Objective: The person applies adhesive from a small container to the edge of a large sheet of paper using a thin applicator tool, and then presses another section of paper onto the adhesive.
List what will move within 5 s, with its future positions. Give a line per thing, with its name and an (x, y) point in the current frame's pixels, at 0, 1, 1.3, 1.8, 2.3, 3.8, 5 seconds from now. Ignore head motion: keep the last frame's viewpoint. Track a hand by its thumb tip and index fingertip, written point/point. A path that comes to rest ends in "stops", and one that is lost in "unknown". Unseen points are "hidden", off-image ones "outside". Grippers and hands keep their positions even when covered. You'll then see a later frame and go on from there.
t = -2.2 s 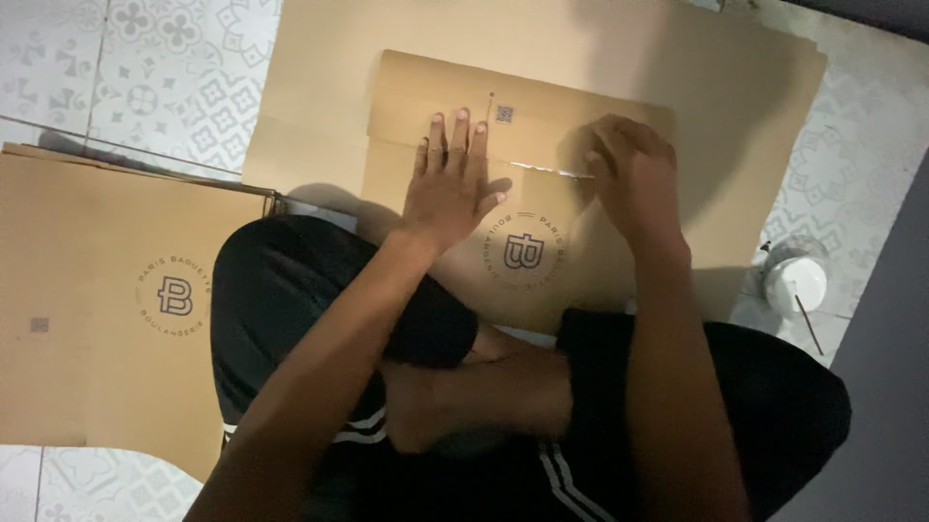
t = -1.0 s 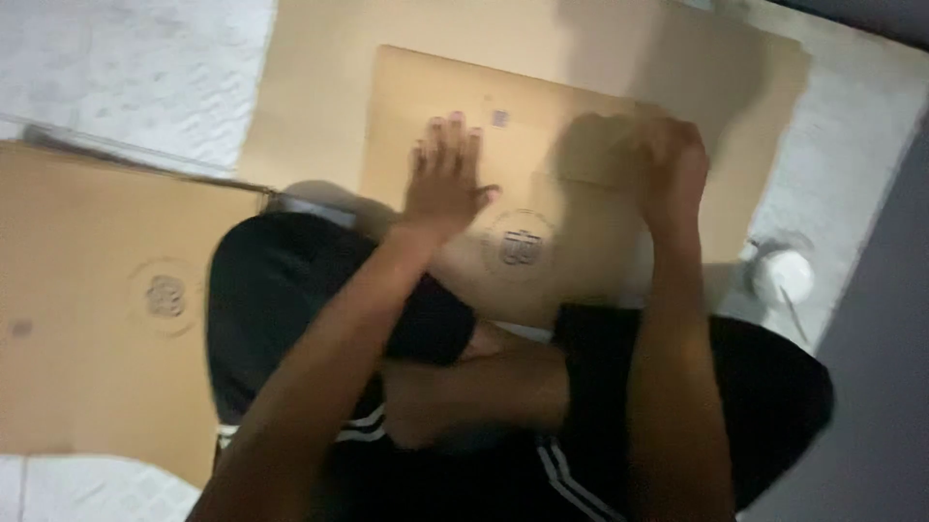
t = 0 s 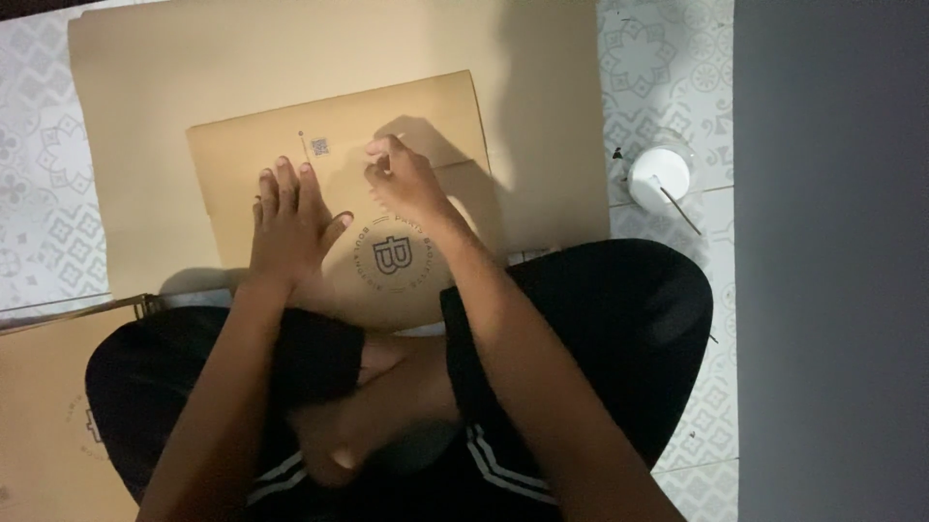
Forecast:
brown paper bag with logo and folded flap: (351, 206) (347, 216) (350, 219) (351, 220) (355, 221) (370, 232) (371, 231)
left hand: (351, 219)/(304, 166) (355, 154)/(327, 110) (359, 157)/(331, 111) (356, 160)/(328, 116) (359, 160)/(330, 116) (332, 166)/(312, 121) (337, 166)/(318, 126)
right hand: (367, 168)/(367, 152) (418, 137)/(402, 142) (387, 116)/(372, 119) (441, 96)/(417, 89) (470, 90)/(461, 88) (366, 130)/(350, 132) (498, 85)/(488, 83)

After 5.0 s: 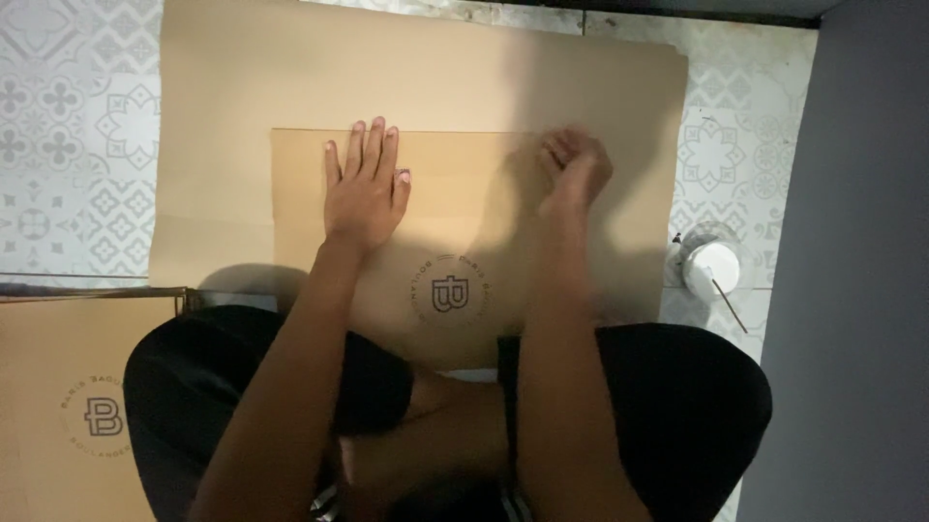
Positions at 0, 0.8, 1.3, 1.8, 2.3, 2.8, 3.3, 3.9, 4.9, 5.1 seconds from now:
brown paper bag with logo and folded flap: (421, 244) (429, 231) (427, 226) (427, 225) (421, 226) (421, 223) (416, 222) (417, 216) (421, 228) (430, 222)
left hand: (405, 174)/(392, 131) (347, 146)/(293, 108) (371, 157)/(337, 114) (397, 172)/(367, 130) (395, 174)/(366, 131) (400, 173)/(370, 130) (407, 175)/(368, 128) (415, 174)/(370, 123) (370, 174)/(324, 138) (357, 171)/(300, 142)
right hand: (576, 131)/(564, 126) (404, 169)/(406, 132) (400, 173)/(407, 129) (469, 147)/(502, 109) (506, 154)/(547, 122) (404, 169)/(424, 125) (458, 162)/(490, 122) (493, 163)/(535, 133) (406, 189)/(426, 144) (410, 186)/(429, 143)

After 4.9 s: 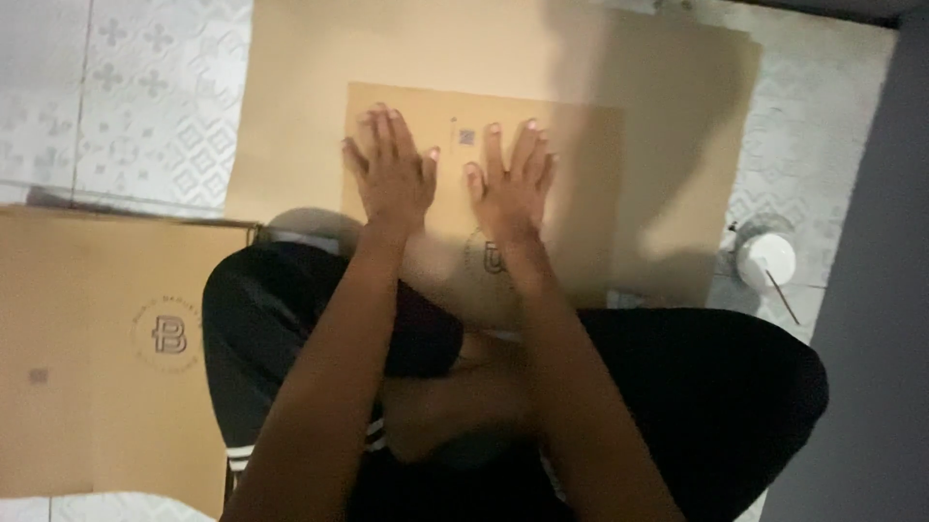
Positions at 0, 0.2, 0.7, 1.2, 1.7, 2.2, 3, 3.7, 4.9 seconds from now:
brown paper bag with logo and folded flap: (479, 210) (488, 205) (487, 207) (490, 202) (489, 206) (492, 213) (502, 204) (499, 204) (494, 200)
left hand: (437, 152)/(397, 112) (423, 148)/(373, 114) (473, 175)/(448, 134) (408, 218)/(379, 160) (453, 219)/(429, 161) (442, 215)/(411, 157) (426, 195)/(384, 148) (428, 206)/(414, 150) (441, 195)/(434, 144)
right hand: (469, 170)/(494, 128) (474, 168)/(497, 127) (480, 171)/(501, 129) (480, 171)/(502, 126) (476, 171)/(504, 128) (438, 187)/(446, 140) (417, 205)/(435, 152) (434, 203)/(434, 152) (442, 200)/(449, 145)

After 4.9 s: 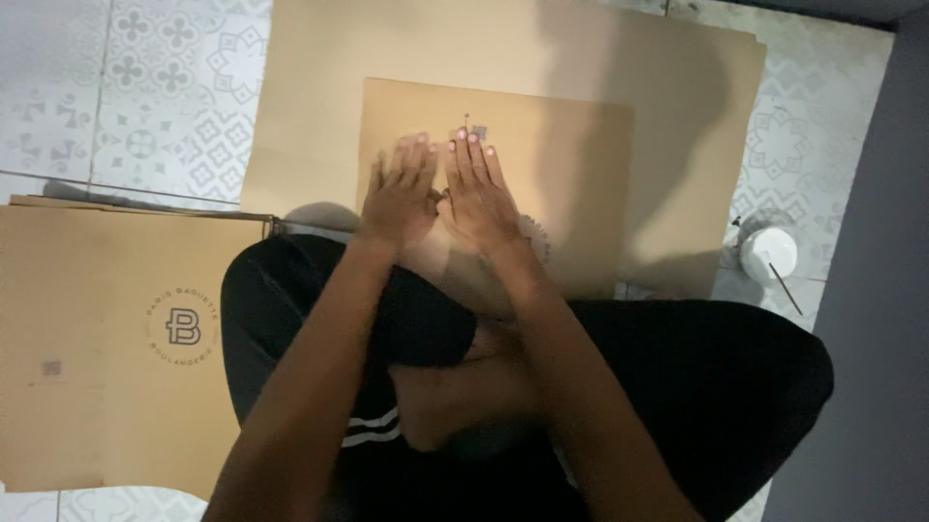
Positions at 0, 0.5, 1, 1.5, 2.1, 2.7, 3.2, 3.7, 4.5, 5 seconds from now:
brown paper bag with logo and folded flap: (493, 200) (483, 200) (479, 197) (475, 196) (475, 192) (474, 191) (476, 201) (485, 206) (484, 207) (481, 197)
left hand: (441, 195)/(434, 144) (451, 193)/(452, 144) (470, 197)/(456, 148) (469, 196)/(455, 145) (471, 196)/(456, 144) (468, 195)/(455, 140) (404, 185)/(367, 136) (405, 186)/(370, 141) (419, 194)/(360, 153) (428, 194)/(423, 145)
right hand: (442, 200)/(449, 145) (474, 195)/(495, 142) (501, 183)/(543, 141) (543, 176)/(601, 148) (569, 177)/(634, 171) (477, 172)/(534, 136) (434, 184)/(477, 139) (399, 210)/(423, 153) (423, 206)/(422, 154) (433, 206)/(448, 150)

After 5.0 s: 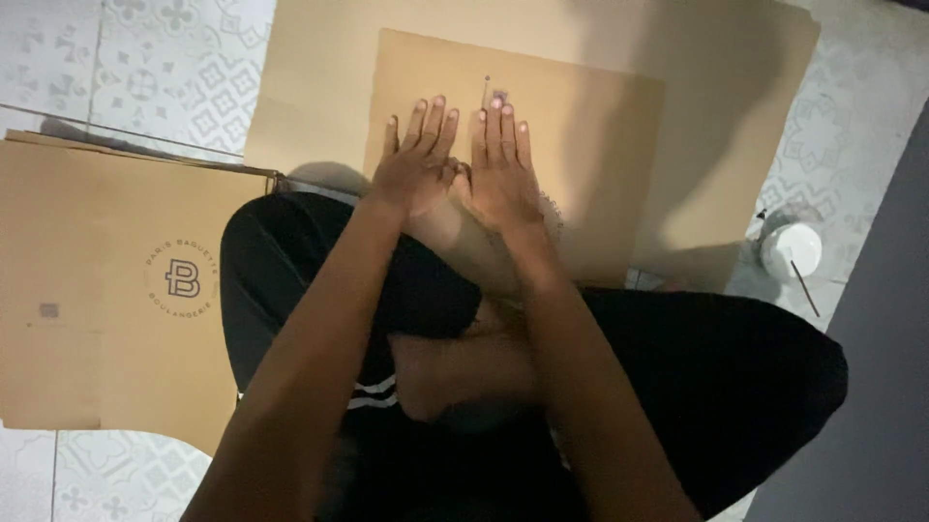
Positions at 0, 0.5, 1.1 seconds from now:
left hand: (455, 159)/(454, 105) (456, 162)/(433, 107) (448, 162)/(413, 105)
right hand: (459, 173)/(480, 113) (488, 166)/(523, 119) (443, 166)/(457, 116)

